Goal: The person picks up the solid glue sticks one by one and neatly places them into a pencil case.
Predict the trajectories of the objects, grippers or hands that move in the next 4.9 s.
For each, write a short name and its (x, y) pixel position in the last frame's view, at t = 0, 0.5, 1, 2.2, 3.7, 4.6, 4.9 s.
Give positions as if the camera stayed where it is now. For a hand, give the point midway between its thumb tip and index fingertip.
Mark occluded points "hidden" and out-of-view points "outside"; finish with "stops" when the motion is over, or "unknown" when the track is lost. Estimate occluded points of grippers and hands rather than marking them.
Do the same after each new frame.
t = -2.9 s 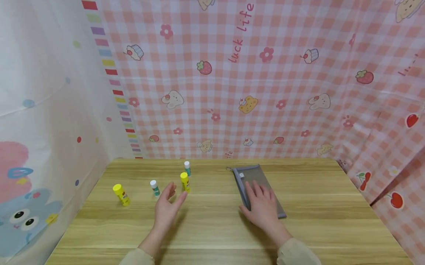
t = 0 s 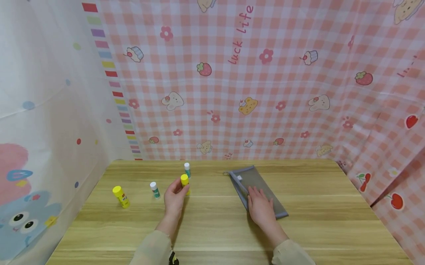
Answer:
yellow glue stick: (186, 185) (189, 187) (195, 188) (217, 194) (237, 194) (240, 194) (255, 185)
left hand: (185, 179) (188, 180) (194, 181) (215, 185) (234, 185) stops

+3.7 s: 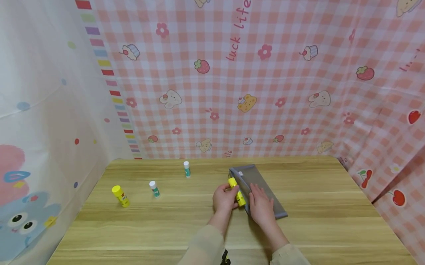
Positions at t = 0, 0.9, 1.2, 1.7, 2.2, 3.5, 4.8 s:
yellow glue stick: (236, 192) (240, 192) (254, 183) stops
left hand: (234, 183) (235, 185) (235, 185) (235, 186) (234, 187) (209, 182) (167, 181)

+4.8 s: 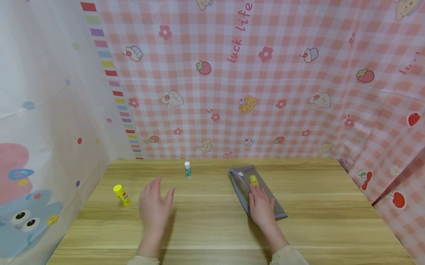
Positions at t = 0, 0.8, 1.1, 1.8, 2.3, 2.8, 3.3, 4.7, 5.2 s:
yellow glue stick: (122, 195) (122, 195) (122, 195) (122, 195) (122, 195) (122, 195) (122, 197) (131, 192) (146, 189)
left hand: (168, 181) (140, 182) (131, 183) (120, 188) (122, 186) (124, 189) (123, 190) (132, 183) (147, 181)

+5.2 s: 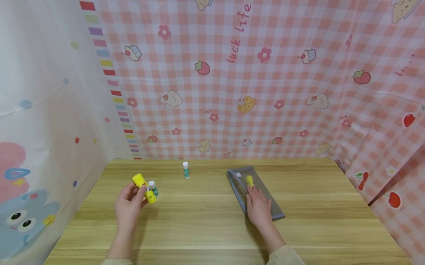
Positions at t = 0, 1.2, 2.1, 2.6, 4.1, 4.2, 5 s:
yellow glue stick: (145, 188) (191, 190) (223, 196) (230, 198) (238, 195) (238, 195) (244, 191)
left hand: (145, 181) (190, 182) (220, 187) (228, 188) (235, 186) stops

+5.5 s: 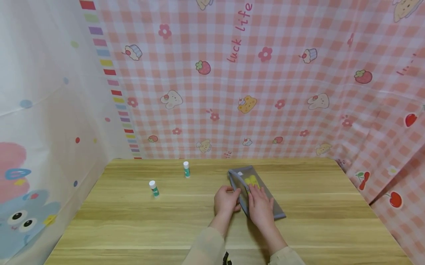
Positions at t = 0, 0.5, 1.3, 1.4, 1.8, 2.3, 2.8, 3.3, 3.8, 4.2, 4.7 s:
left hand: (235, 186) (233, 187) (225, 185) (223, 184) (220, 180) (212, 178) (203, 176) (193, 175) (177, 176) (163, 178) (152, 180)

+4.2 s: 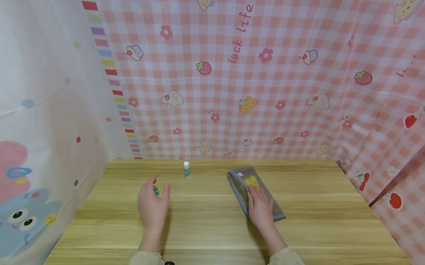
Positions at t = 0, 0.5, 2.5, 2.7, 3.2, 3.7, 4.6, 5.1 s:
green glue stick with white cap: (156, 190) (156, 190) (154, 188) (154, 188) (155, 188) (156, 189) (163, 190) (172, 190)
left hand: (163, 178) (153, 180) (156, 182) (157, 182) (156, 184) (157, 184) (164, 183) (172, 183)

